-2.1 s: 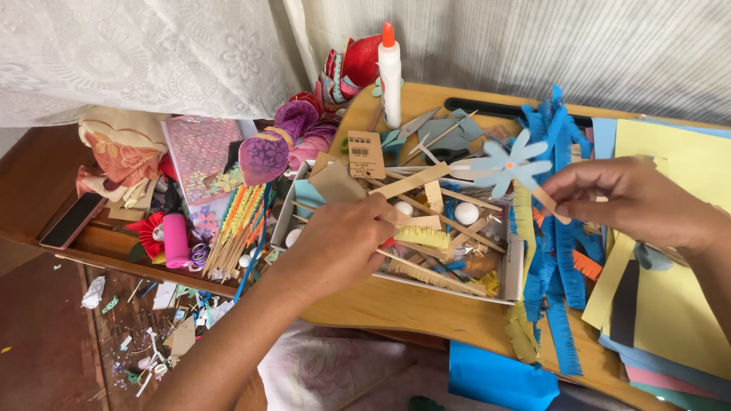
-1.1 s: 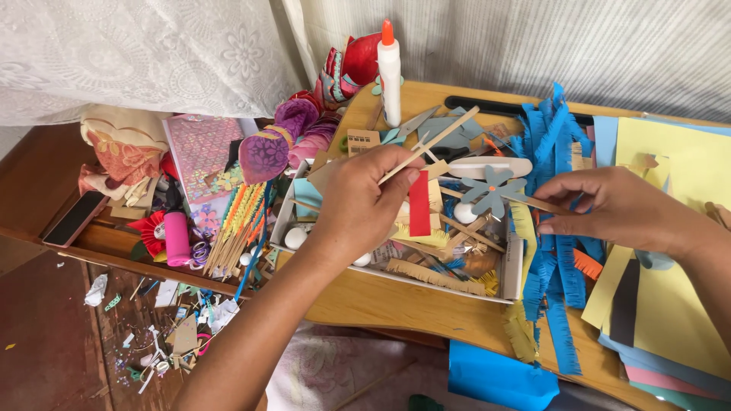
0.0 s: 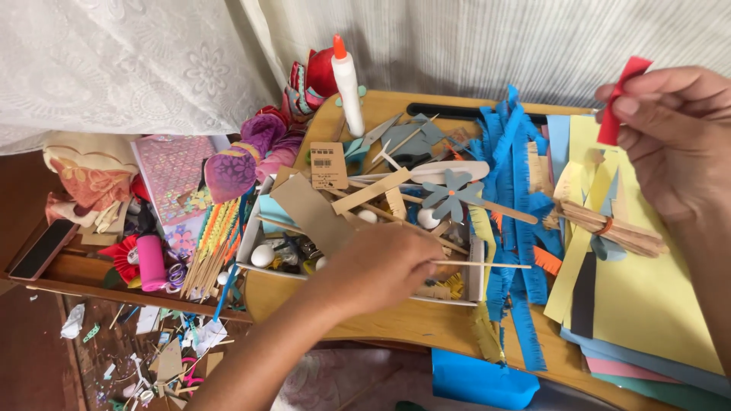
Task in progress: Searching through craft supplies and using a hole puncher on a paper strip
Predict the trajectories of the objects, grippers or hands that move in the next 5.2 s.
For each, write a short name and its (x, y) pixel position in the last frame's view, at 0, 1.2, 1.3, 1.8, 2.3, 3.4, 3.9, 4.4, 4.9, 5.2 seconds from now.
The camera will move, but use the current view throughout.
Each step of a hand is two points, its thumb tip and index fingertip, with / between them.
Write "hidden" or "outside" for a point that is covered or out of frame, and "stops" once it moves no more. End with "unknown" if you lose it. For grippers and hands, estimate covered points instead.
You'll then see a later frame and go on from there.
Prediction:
red paper strip: (619, 100) (552, 136) (537, 144) (493, 176) (485, 188) (471, 199) (419, 149) (397, 125) (400, 178) (400, 187)
metal hole puncher: hidden hidden hidden hidden (360, 194) (298, 191) (337, 180) (389, 202) (441, 225) (445, 230)
thin wooden skewer: (480, 264) (559, 285) (567, 286) (513, 312) stops
brown cardboard rectangle: (312, 211) (312, 211) (312, 211) (312, 211) (326, 253) (251, 251) stops
tan cardboard strip: (371, 191) (371, 191) (371, 191) (371, 191) (357, 226) (286, 291) stops
long flat wooden stick: hidden hidden hidden hidden hidden (302, 194) (315, 168) (273, 217) stops
yellow paper fringe on a stick: (385, 242) (385, 242) (385, 242) (385, 242) (385, 242) (374, 259) (379, 275) stops
white foam ball: (323, 264) (323, 264) (323, 264) (323, 264) (323, 264) (350, 230) stops
left hand: (432, 265)/(416, 277) (574, 307)/(574, 311) (554, 301)/(553, 296) (359, 189)/(357, 193) (377, 201)/(354, 206) (272, 186)/(289, 164) (319, 159)/(313, 149) unknown
right hand: (619, 102)/(630, 85) (551, 138)/(558, 119) (537, 150)/(543, 127) (496, 185)/(496, 165) (486, 197)/(485, 177) (477, 206)/(467, 187) (422, 134)/(412, 136) (447, 120)/(402, 109) (468, 153)/(410, 162) (463, 174)/(410, 172)

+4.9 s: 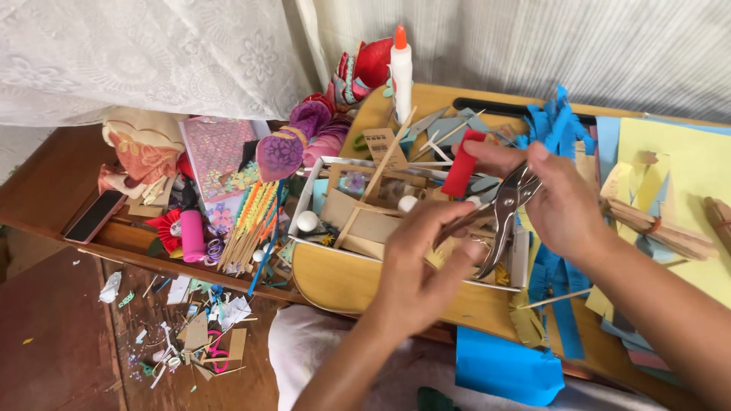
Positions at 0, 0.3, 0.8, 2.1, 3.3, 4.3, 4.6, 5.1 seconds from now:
red paper strip: (463, 163) (463, 171) (497, 161) (518, 161) (525, 149) (517, 154) stops
metal hole puncher: (503, 208) (505, 214) (491, 210) (413, 176) (467, 190) (471, 198) stops
left hand: (478, 244)/(471, 208) (507, 251)/(485, 200) (478, 247)/(472, 199) (421, 191)/(426, 184) (446, 208)/(456, 183) (451, 216)/(457, 191) (446, 220)/(447, 200) (445, 219)/(441, 205)
right hand: (537, 142)/(471, 150) (530, 160)/(470, 159) (542, 162)/(505, 149) (516, 190)/(519, 159) (522, 187)/(530, 144) (519, 190)/(524, 151) stops

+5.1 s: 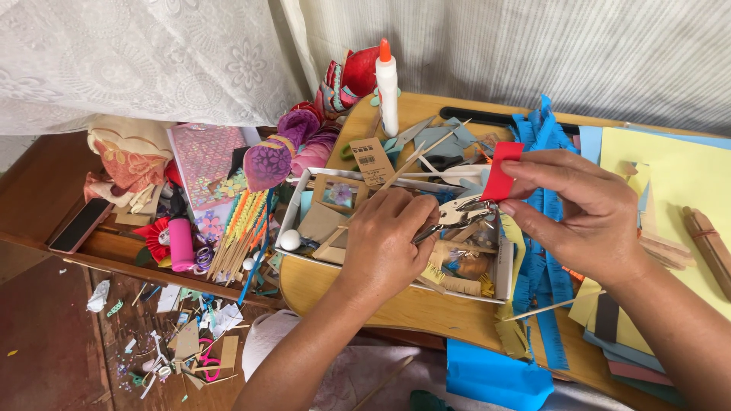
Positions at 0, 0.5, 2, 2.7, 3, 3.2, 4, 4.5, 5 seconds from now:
red paper strip: (501, 171) (500, 170) (504, 192) (516, 175) (509, 178) (510, 178) (507, 180) (519, 185) (518, 183)
left hand: (431, 231)/(427, 219) (431, 232)/(426, 218) (431, 236)/(423, 219) (429, 230)/(426, 218) (432, 228)/(433, 217) (434, 228)/(433, 219) (428, 226)/(428, 220) (448, 234)/(438, 224) (454, 235)/(437, 228)
right hand: (503, 206)/(510, 169) (502, 206)/(508, 170) (509, 206)/(498, 194) (511, 185)/(503, 180) (506, 186)/(499, 182) (505, 188)/(497, 183) (498, 200)/(489, 189) (486, 214)/(484, 206) (486, 210)/(481, 204)

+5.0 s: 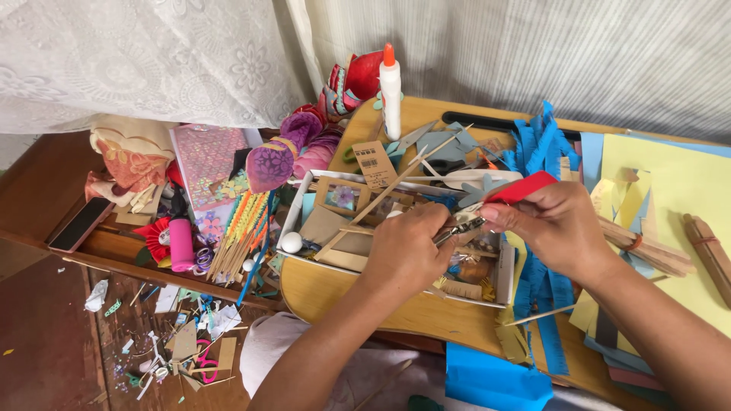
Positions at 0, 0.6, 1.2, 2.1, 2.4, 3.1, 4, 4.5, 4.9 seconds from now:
red paper strip: (520, 188) (493, 221) (500, 202) (504, 196) (503, 196) (511, 204) (509, 201) (493, 194) (492, 195)
metal hole puncher: (460, 225) (469, 215) (469, 207) (477, 211) (477, 211) (481, 220) (478, 217) (465, 210) (468, 214)
left hand: (455, 239)/(439, 232) (461, 235)/(439, 230) (457, 224)/(446, 213) (471, 229)/(458, 217) (474, 229)/(461, 217) (478, 236)/(466, 228) (479, 232)/(463, 233) (469, 226)/(453, 216) (468, 228)/(454, 216)
right hand: (488, 214)/(483, 209) (517, 197)/(510, 185) (505, 204)/(504, 200) (510, 206)/(512, 194) (509, 208)/(511, 196) (499, 211)/(491, 199) (497, 206)/(491, 196) stops

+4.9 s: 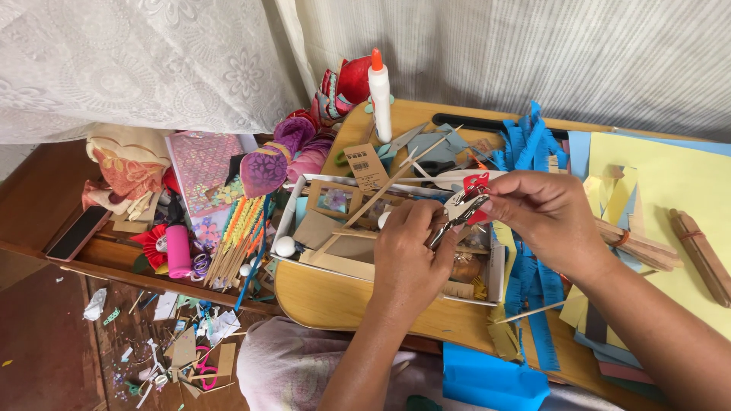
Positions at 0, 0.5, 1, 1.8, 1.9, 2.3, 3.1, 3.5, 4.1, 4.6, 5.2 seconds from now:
red paper strip: (477, 194) (477, 200) (477, 204) (487, 213) (489, 212) (492, 212) (479, 192) (478, 195) (479, 197) (489, 202) (489, 205)
metal hole puncher: (455, 213) (456, 215) (457, 218) (462, 227) (463, 225) (466, 225) (448, 214) (454, 217) (456, 217) (459, 226) (459, 227)
left hand: (455, 227)/(442, 216) (454, 231)/(441, 225) (452, 232)/(440, 225) (455, 241)/(447, 233) (456, 241)/(448, 235) (457, 240)/(451, 234) (444, 230)/(435, 219) (448, 234)/(440, 224) (449, 235)/(441, 226) (452, 241)/(444, 233) (457, 240)/(447, 237)
right hand: (481, 202)/(476, 200) (485, 210)/(479, 203) (484, 217)/(482, 209) (481, 213)/(474, 199) (482, 212)/(476, 199) (484, 211)/(479, 199) (482, 211)/(482, 195) (484, 215)/(484, 200) (484, 219)/(487, 202) (476, 219)/(471, 204) (470, 211)/(465, 203)

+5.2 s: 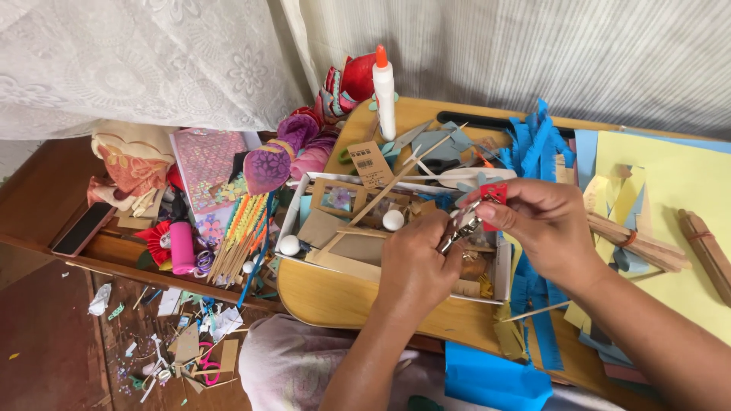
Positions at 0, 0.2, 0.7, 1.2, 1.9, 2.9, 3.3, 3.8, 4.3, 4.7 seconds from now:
red paper strip: (493, 202) (472, 193) (472, 194) (472, 198) (472, 200) (481, 200) (461, 197) (474, 189) stops
metal hole puncher: (463, 225) (448, 214) (457, 215) (458, 219) (458, 220) (461, 225) (449, 217) stops
left hand: (460, 237)/(449, 234) (455, 228)/(443, 235) (451, 231)/(441, 219) (451, 235)/(444, 220) (446, 238)/(443, 222) (456, 237)/(450, 232) (448, 233)/(439, 219) (449, 234)/(440, 218) (447, 237)/(439, 221) (445, 233)/(437, 224)
right hand: (474, 208)/(469, 200) (490, 213)/(471, 189) (486, 206)/(485, 195) (487, 215)/(488, 200) (485, 215)/(484, 200) (475, 210)/(472, 200) (476, 216)/(470, 208) stops

